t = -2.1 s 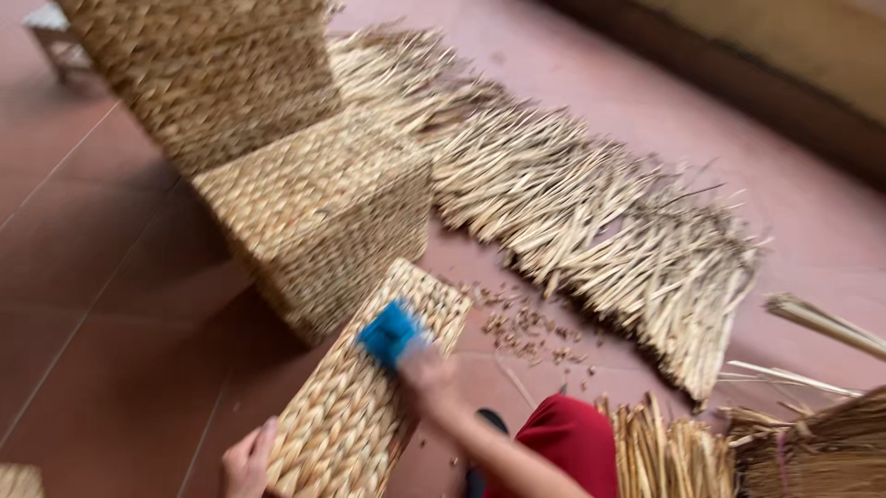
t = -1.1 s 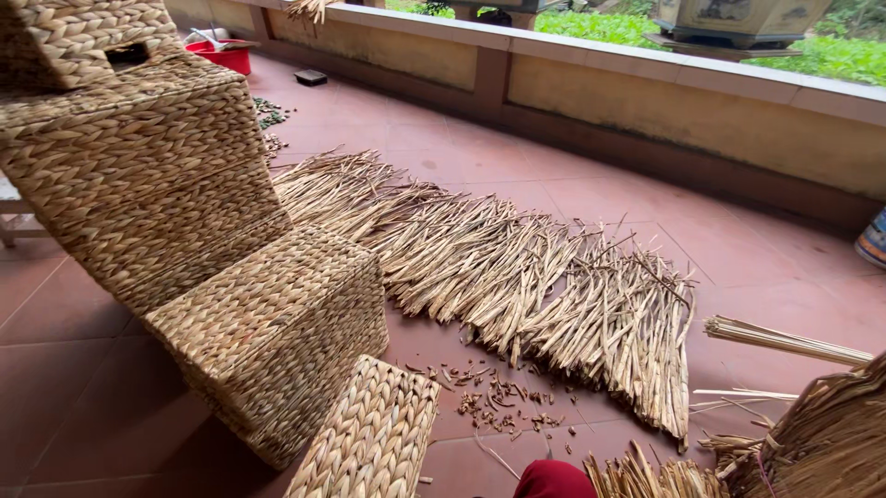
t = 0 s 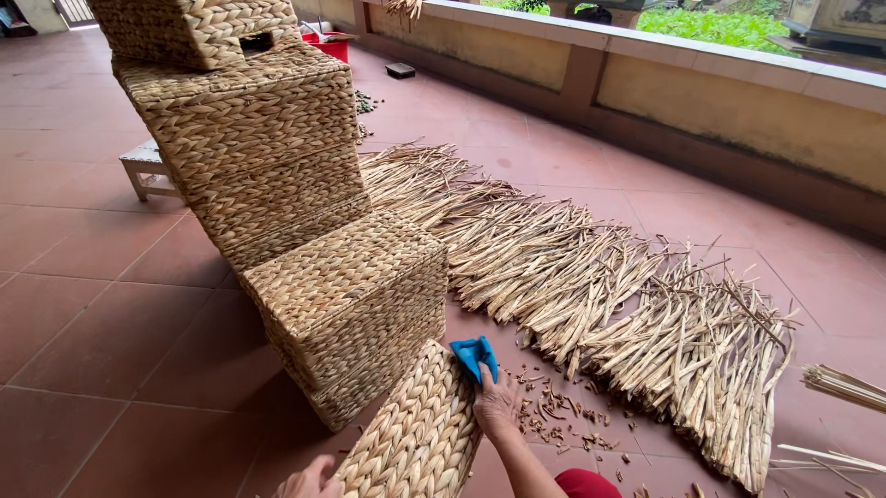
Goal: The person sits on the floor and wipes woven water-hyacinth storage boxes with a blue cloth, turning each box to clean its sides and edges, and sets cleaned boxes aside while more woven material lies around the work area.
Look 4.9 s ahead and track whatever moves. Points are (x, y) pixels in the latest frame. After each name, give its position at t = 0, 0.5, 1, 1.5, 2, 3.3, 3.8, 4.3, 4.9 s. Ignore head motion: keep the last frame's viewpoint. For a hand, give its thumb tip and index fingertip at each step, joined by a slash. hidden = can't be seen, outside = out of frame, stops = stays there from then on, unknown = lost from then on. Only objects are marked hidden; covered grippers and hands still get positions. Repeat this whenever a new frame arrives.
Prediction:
small woven basket with handle cutouts: (413, 432) (429, 429) (439, 432) (391, 437) (393, 431) (438, 423) (437, 419) (437, 409) (444, 405)
blue cloth: (475, 358) (507, 398) (511, 348) (422, 380) (470, 353) (443, 386) (483, 328) (364, 495) (381, 411)
left hand: (345, 457)/(336, 438) (394, 401)/(390, 419) (376, 421)/(375, 432) (351, 381)/(357, 401) (363, 379)/(356, 405) (381, 415)/(389, 426) (361, 420)/(368, 441) (343, 428)/(351, 450) (349, 440)/(362, 446)
right hand: (476, 383)/(477, 356) (504, 379)/(509, 379) (519, 363)/(520, 347) (453, 421)/(450, 397) (478, 376)/(484, 360) (478, 440)/(467, 403) (502, 360)/(496, 336) outside (416, 463)/(401, 425)

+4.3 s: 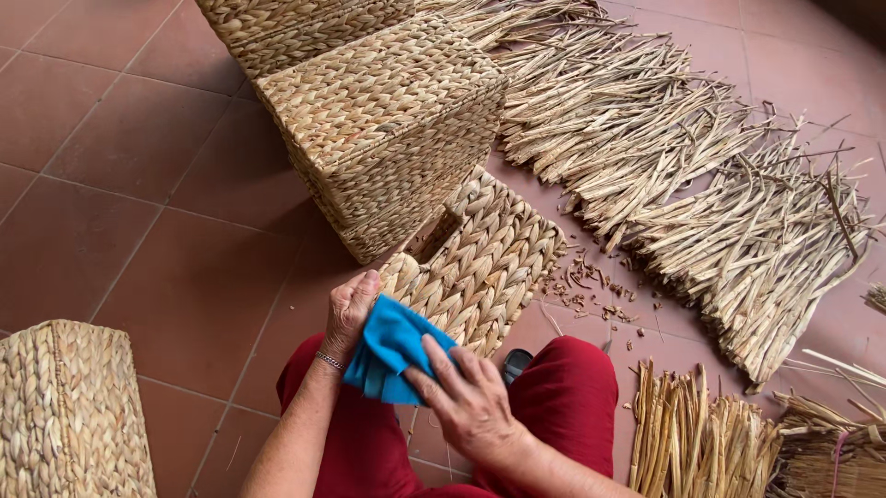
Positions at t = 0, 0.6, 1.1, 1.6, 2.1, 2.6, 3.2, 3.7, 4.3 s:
blue cloth: (393, 351) (415, 271) (423, 326) (419, 335) stops
black-handled scissors: hidden (596, 389) (596, 389) (582, 389) (583, 387) (600, 352) (525, 324) (560, 329) (614, 352)
left hand: (372, 274)/(379, 294) (377, 286)/(389, 292) (368, 306)/(366, 275) (450, 278)/(462, 272) (448, 274)/(452, 271) (453, 282)/(452, 279) (463, 273)/(459, 274) (421, 221)/(422, 215) (400, 216)/(378, 186)
right hand: (432, 391)/(415, 361) (446, 323)/(435, 287) (460, 385)/(476, 339) (560, 392)/(583, 386) (558, 404)/(592, 393) (577, 365)/(601, 337) (540, 361)/(537, 311) (555, 350)/(567, 308) (595, 376)/(620, 354)

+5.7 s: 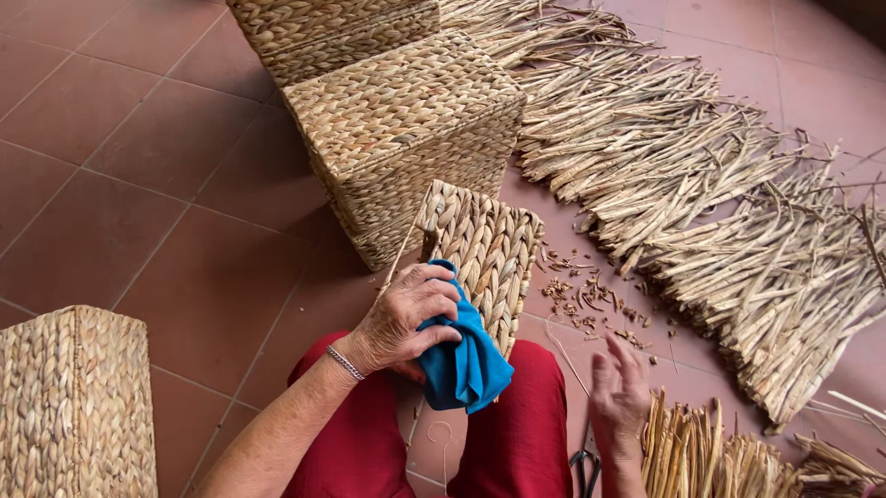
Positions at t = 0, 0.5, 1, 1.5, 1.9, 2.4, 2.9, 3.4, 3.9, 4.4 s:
small woven basket with handle cutouts: (473, 274) (460, 273) (457, 280) (457, 295) (457, 267) (454, 272) (442, 296) (392, 350) (399, 376) (435, 318)
blue cloth: (461, 346) (421, 305) (442, 252) (490, 193) (410, 349) (414, 298) (502, 196) (487, 264) (487, 280) (496, 282)
left hand: (459, 338)/(451, 313) (374, 300)/(395, 306) (374, 283)/(383, 308) (393, 296)/(407, 302) (377, 289)/(392, 294) (374, 285)/(387, 289) (370, 305)/(382, 313) (307, 290)/(331, 284) (344, 294)/(351, 322) (344, 323)/(362, 324)
right hand: (586, 354)/(602, 333) (437, 357)/(431, 327) (474, 297)/(466, 272) (501, 233)/(508, 208) (465, 376)/(451, 357) (459, 332)/(445, 313) (522, 221)/(530, 203) (505, 281)/(509, 271) (507, 291)/(511, 281) (509, 302)/(517, 291)

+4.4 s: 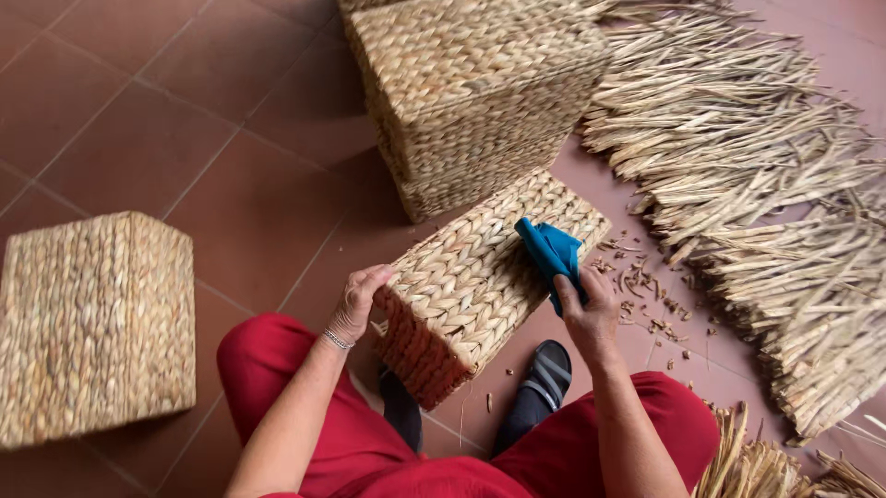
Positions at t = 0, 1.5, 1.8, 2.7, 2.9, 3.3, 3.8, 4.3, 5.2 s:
small woven basket with handle cutouts: (478, 284) (485, 292) (496, 287) (483, 290) (475, 286) (484, 281) stops
blue cloth: (551, 257) (490, 240) (411, 319) (544, 241) (576, 240) (417, 335) (456, 292) (583, 217) (527, 214)
left hand: (384, 273)/(400, 277) (385, 279)/(392, 295) (388, 276)/(394, 299) (379, 272)/(388, 291) (376, 270)/(386, 287) (373, 268)/(382, 284) (381, 262)/(386, 283) (386, 259)/(393, 266) (385, 255)/(397, 259)
right hand: (557, 279)/(567, 270) (510, 288)/(496, 264) (470, 350)/(444, 325) (561, 280)/(551, 256) (568, 281)/(572, 258) (476, 365)/(450, 340) (497, 332)/(481, 305) (579, 247)/(582, 218) (534, 251)/(531, 229)

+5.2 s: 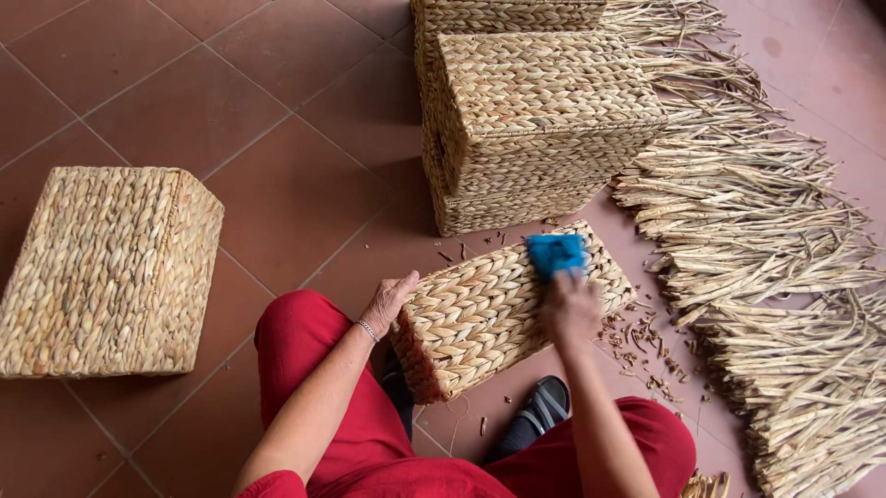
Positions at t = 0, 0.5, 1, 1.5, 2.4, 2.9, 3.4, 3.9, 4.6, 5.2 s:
small woven basket with handle cutouts: (505, 311) (506, 314) (509, 302) (502, 321) (540, 311) (508, 342) (463, 310) (440, 327) (444, 326) (454, 325)
blue cloth: (556, 256) (544, 256) (411, 360) (635, 284) (588, 363) (597, 348) (565, 319) (456, 296) (404, 303) (400, 269)
left hand: (418, 266)/(425, 273) (419, 270)/(427, 279) (412, 266)/(417, 275) (419, 303)/(420, 293) (520, 257)/(506, 266) (473, 230)/(479, 248) (390, 231)/(391, 232) (348, 269)/(349, 261) (351, 279)/(363, 276) (357, 270)/(366, 262)
right hand: (557, 292)/(558, 271) (559, 290)/(552, 267) (458, 393)/(438, 366) (616, 297)/(634, 283) (592, 359)/(598, 343) (559, 375)/(580, 359) (554, 329)/(565, 318) (470, 340)/(473, 315) (433, 357)/(429, 323) (447, 310)/(431, 293)

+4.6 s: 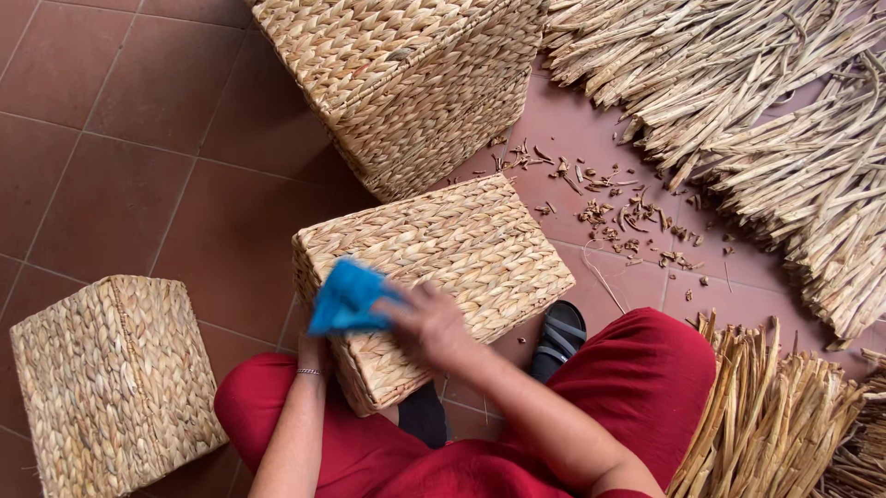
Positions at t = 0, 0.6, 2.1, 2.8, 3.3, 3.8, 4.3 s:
small woven basket with handle cutouts: (426, 288) (434, 284) (435, 278) (446, 269) (437, 262) (451, 249) (437, 262)
blue cloth: (350, 297) (343, 260) (435, 286) (502, 227) (538, 215) (400, 311) (575, 248)
left hand: (309, 289)/(326, 278) (309, 279)/(320, 264) (314, 276)/(337, 263) (331, 284)/(334, 265) (365, 289)/(358, 266) (366, 275)/(365, 263) (350, 277)/(354, 271)
right hand: (407, 333)/(381, 307) (409, 277)/(386, 268) (471, 329)/(462, 305) (508, 259)/(511, 239) (541, 239)/(545, 217) (462, 351)/(446, 324) (566, 272)/(578, 255)

